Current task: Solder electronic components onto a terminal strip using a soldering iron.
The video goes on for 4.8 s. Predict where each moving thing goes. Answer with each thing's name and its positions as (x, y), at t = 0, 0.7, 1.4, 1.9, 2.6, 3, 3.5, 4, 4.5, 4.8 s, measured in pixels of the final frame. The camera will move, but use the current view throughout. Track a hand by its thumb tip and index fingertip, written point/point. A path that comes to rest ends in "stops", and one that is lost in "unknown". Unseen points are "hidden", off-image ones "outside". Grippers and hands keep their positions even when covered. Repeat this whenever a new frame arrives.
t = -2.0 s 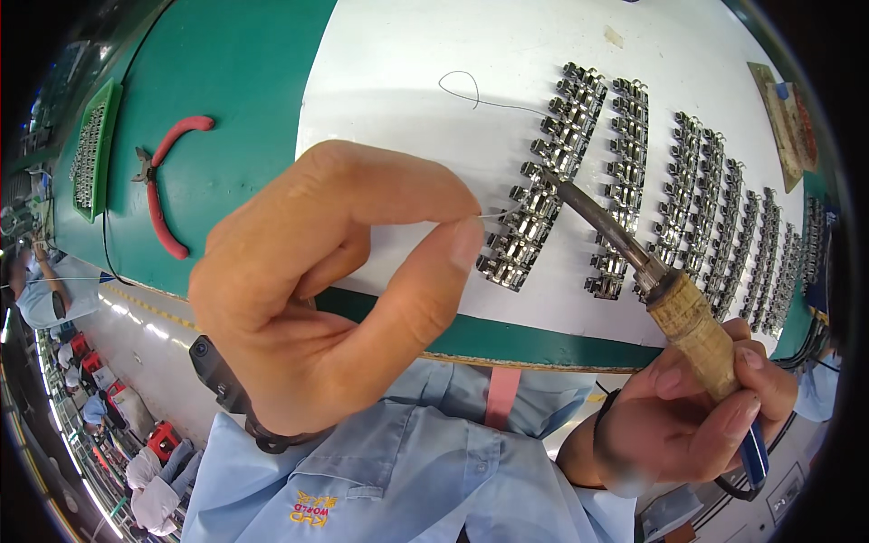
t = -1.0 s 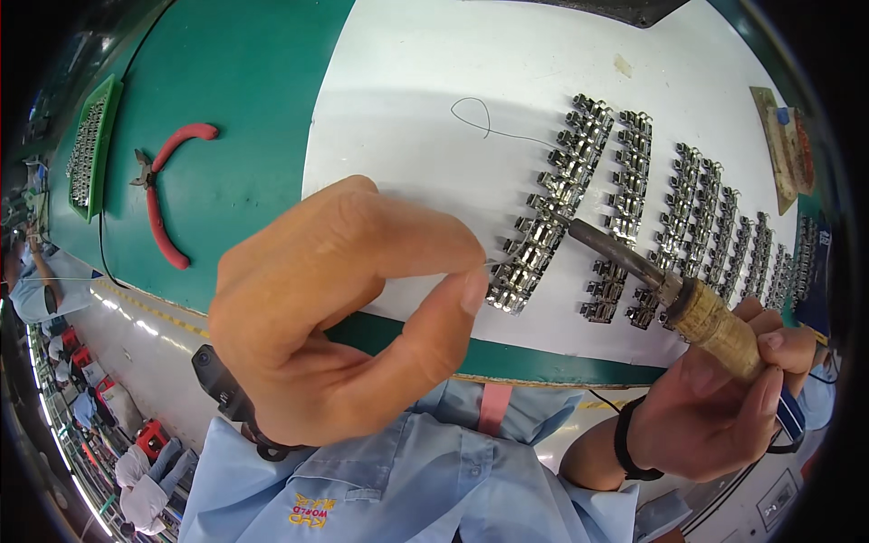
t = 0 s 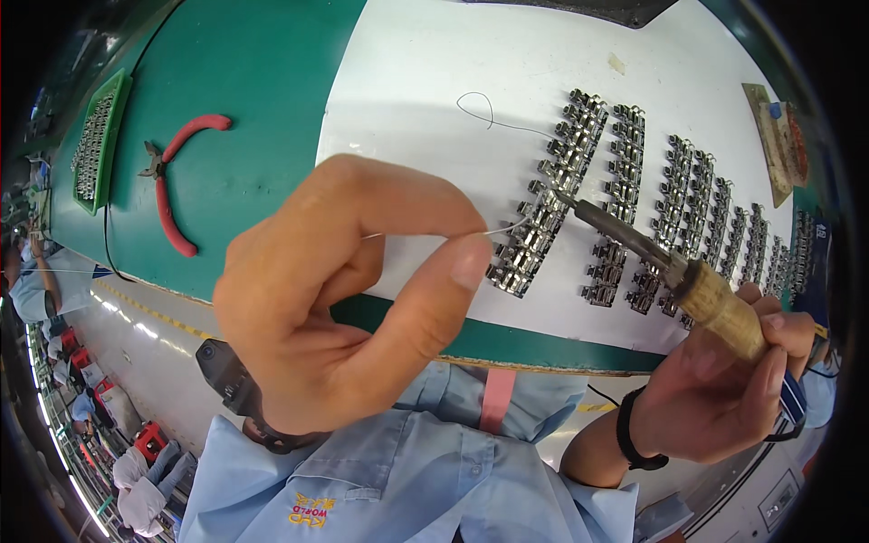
soldering iron with wrapped handle: (695, 285) (677, 318) (670, 299) (666, 323) (658, 314) (671, 317) (659, 312) (658, 306) stops
long silver solder wire: (486, 232) (479, 248) (492, 231) (490, 252) (492, 241) (482, 248) (491, 243) (495, 242) (498, 238) (500, 234)
left hand: (457, 249)/(434, 219) (458, 258)/(438, 241) (462, 246)/(444, 224) (465, 263)/(446, 247) (467, 252)/(455, 238) (449, 257)/(435, 243) (461, 253)/(454, 242) (469, 253)/(458, 235) (471, 249)/(463, 231) (475, 246)/(465, 229)
right hand: (776, 366)/(764, 312) (744, 423)/(743, 365) (756, 394)/(751, 330) (746, 416)/(738, 364) (739, 402)/(736, 348) (749, 408)/(741, 355) (738, 407)/(731, 355) (751, 381)/(739, 332) stops

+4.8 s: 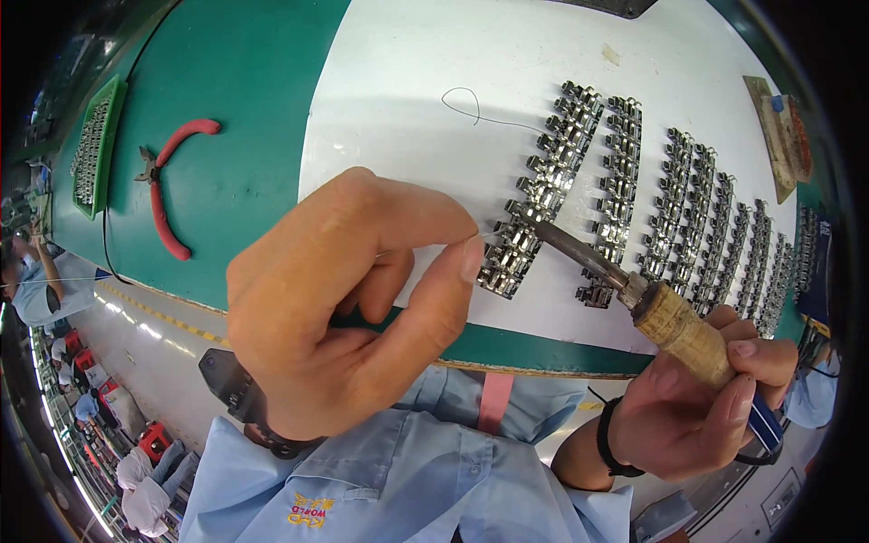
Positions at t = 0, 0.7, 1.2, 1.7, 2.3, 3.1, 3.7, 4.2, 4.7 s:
soldering iron with wrapped handle: (656, 307) (669, 314) (653, 306) (683, 311) (678, 332) (682, 319) (723, 282) (723, 232) (809, 272)
long silver solder wire: (482, 235) (462, 239) (462, 223) (416, 260) (395, 283) (383, 312) (490, 383) (252, 258) (256, 272)
metal terminal strip: (549, 190) (549, 190) (549, 190) (549, 190) (533, 172) (517, 154) stops
left hand: (456, 248)/(444, 230) (428, 245)/(417, 237) (428, 239)/(409, 219) (476, 285)/(434, 226) (450, 287)/(424, 224) (442, 310)/(406, 288) (468, 389)/(446, 381) (225, 254)/(211, 287) (229, 274)/(214, 303)
right hand: (753, 386)/(739, 338) (753, 409)/(747, 353) (749, 396)/(737, 340) (751, 419)/(754, 361) (752, 436)/(755, 375) (721, 426)/(754, 373) (572, 399)/(628, 379) (496, 266)/(581, 249) (729, 364)/(776, 235)

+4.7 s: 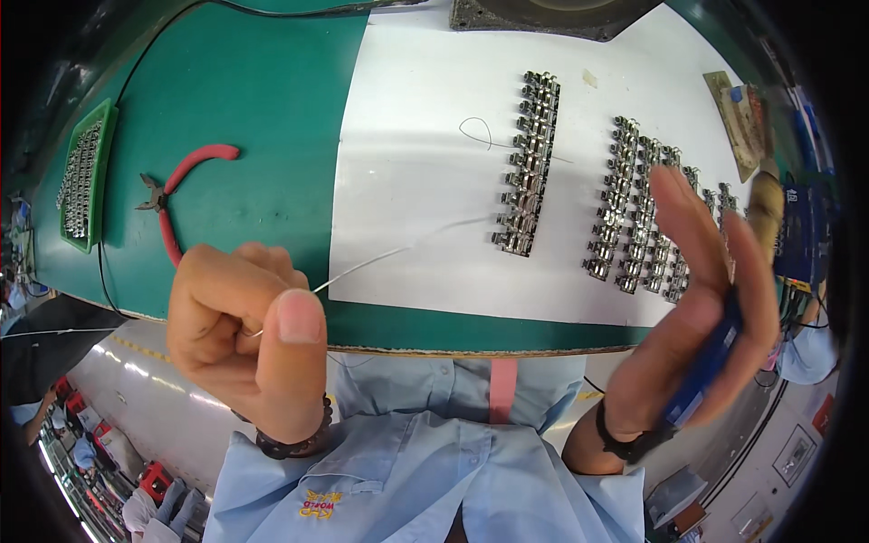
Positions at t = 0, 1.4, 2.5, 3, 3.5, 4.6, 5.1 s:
soldering iron with wrapped handle: (758, 238) (642, 282) (654, 295) (634, 290) (626, 286) (659, 269) (650, 263)
long silver solder wire: (319, 288) (347, 340) (342, 312) (357, 320) (345, 317) (357, 319) (362, 312)
left hand: (300, 291)/(270, 322) (352, 347)/(298, 351) (345, 319)/(293, 341) (358, 324)/(306, 346) (346, 321)/(295, 346) (362, 319)/(303, 346) (374, 313)/(312, 343)
right hand: (706, 309)/(731, 215) (722, 330)/(705, 292) (710, 371)/(723, 317) (692, 360)/(698, 312) (698, 346)/(690, 309) (734, 315)/(718, 275) (724, 304)/(709, 262)

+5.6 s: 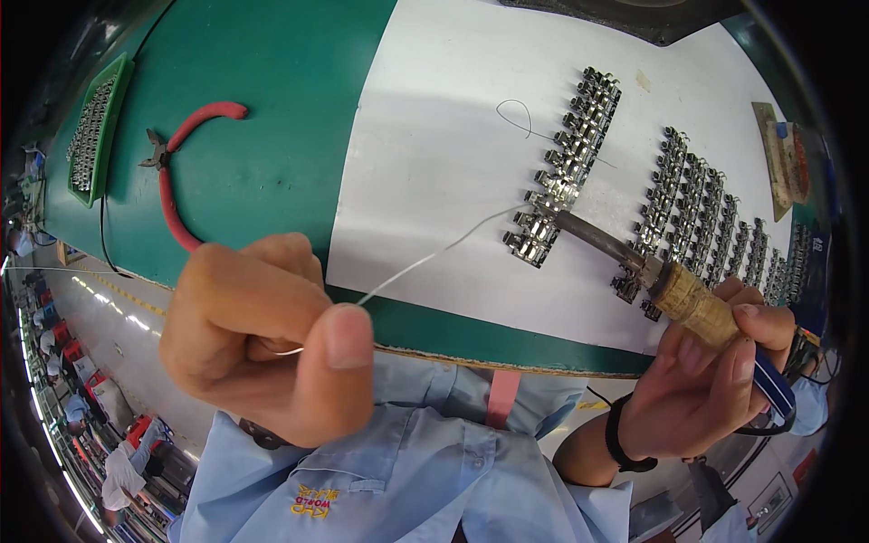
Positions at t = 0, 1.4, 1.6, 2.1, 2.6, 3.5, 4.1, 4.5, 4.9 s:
soldering iron with wrapped handle: (676, 291) (645, 337) (646, 333) (660, 338) (646, 331) (662, 329) (649, 328) (682, 343) (677, 327)
long silver solder wire: (361, 301) (389, 303) (393, 301) (388, 308) (411, 295) (413, 303) (415, 297) (386, 320) (408, 313)
left hand: (366, 306)/(301, 330) (401, 313)/(325, 329) (397, 314)/(324, 330) (399, 325)/(318, 333) (417, 305)/(344, 325) (437, 313)/(358, 326) (424, 303)/(356, 327) (402, 326)/(325, 344) (421, 317)/(354, 333)
right hand: (753, 349)/(740, 303) (706, 427)/(707, 378) (696, 431)/(717, 371) (719, 425)/(724, 371) (707, 416)/(712, 372) (730, 409)/(738, 362) (718, 419)/(720, 377) (732, 431)/(738, 384) (745, 397)/(744, 354)

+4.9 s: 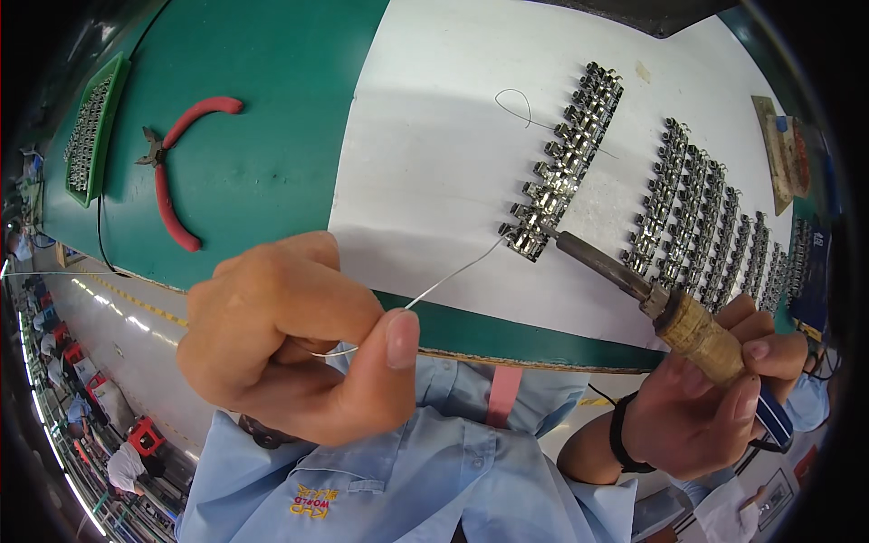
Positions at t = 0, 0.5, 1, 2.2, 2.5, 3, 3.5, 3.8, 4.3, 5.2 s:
soldering iron with wrapped handle: (682, 320) (669, 303) (677, 308) (638, 342) (636, 343) (656, 374) (641, 351) (636, 348) (637, 345) (722, 330)
long silver solder wire: (409, 307) (420, 295) (395, 293) (435, 290) (418, 296) (424, 293) (447, 298) (451, 293) (433, 290) (415, 244)
left hand: (423, 311)/(353, 328) (432, 296)/(367, 323) (403, 303)/(335, 320) (442, 292)/(379, 322) (437, 298)/(366, 325) (431, 301)/(367, 325) (454, 305)/(395, 326) (456, 303)/(400, 318) (440, 298)/(379, 318) (432, 263)/(414, 269)
right hand: (750, 391)/(749, 347) (743, 373)/(744, 331) (749, 389)/(749, 345) (708, 430)/(715, 389) (701, 431)/(710, 393) (702, 456)/(716, 419) (704, 435)/(712, 395) (702, 435)/(711, 394) (704, 428)/(711, 392) (742, 440)/(763, 386)

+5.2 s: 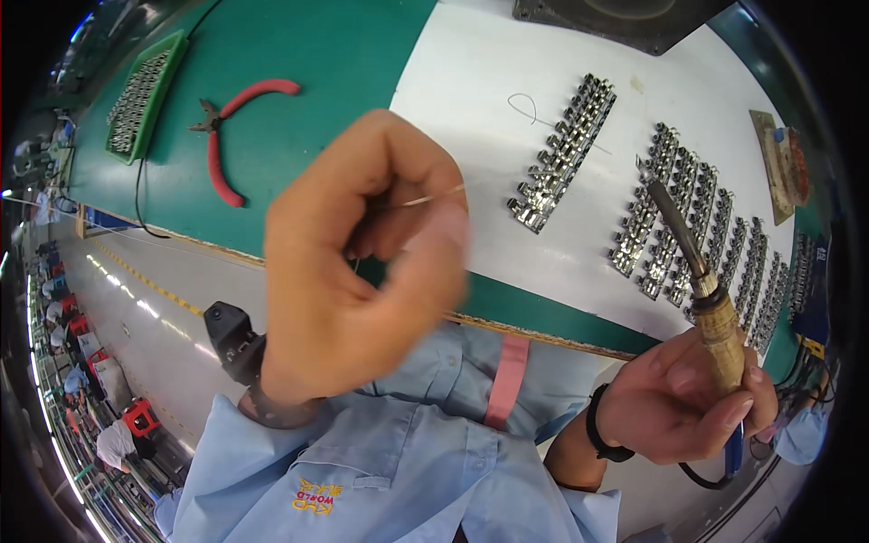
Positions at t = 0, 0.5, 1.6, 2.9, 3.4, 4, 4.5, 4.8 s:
soldering iron with wrapped handle: (713, 310) (705, 322) (719, 330) (712, 330) (716, 324) (717, 305) (718, 288) (762, 260)
long silver solder wire: (434, 197) (481, 220) (443, 226) (416, 228) (412, 228) (346, 188) (289, 155) (257, 137)
metal terminal strip: (568, 155) (583, 147) (510, 166) (525, 164) (531, 162) (145, 86) hidden hidden
left hand: (447, 213)/(432, 217) (512, 215)/(488, 177) (459, 234)/(440, 174) (456, 231)/(439, 172) (455, 232)/(442, 165) (138, 137)/(128, 141) (92, 133)/(106, 141) (212, 143)/(237, 181)
right hand: (741, 420)/(759, 364) (738, 423)/(745, 374) (745, 409)/(749, 379) (749, 414)/(750, 368) (747, 413)/(750, 370) (751, 390)/(739, 357) (750, 388)/(766, 339) (683, 280)/(716, 266)

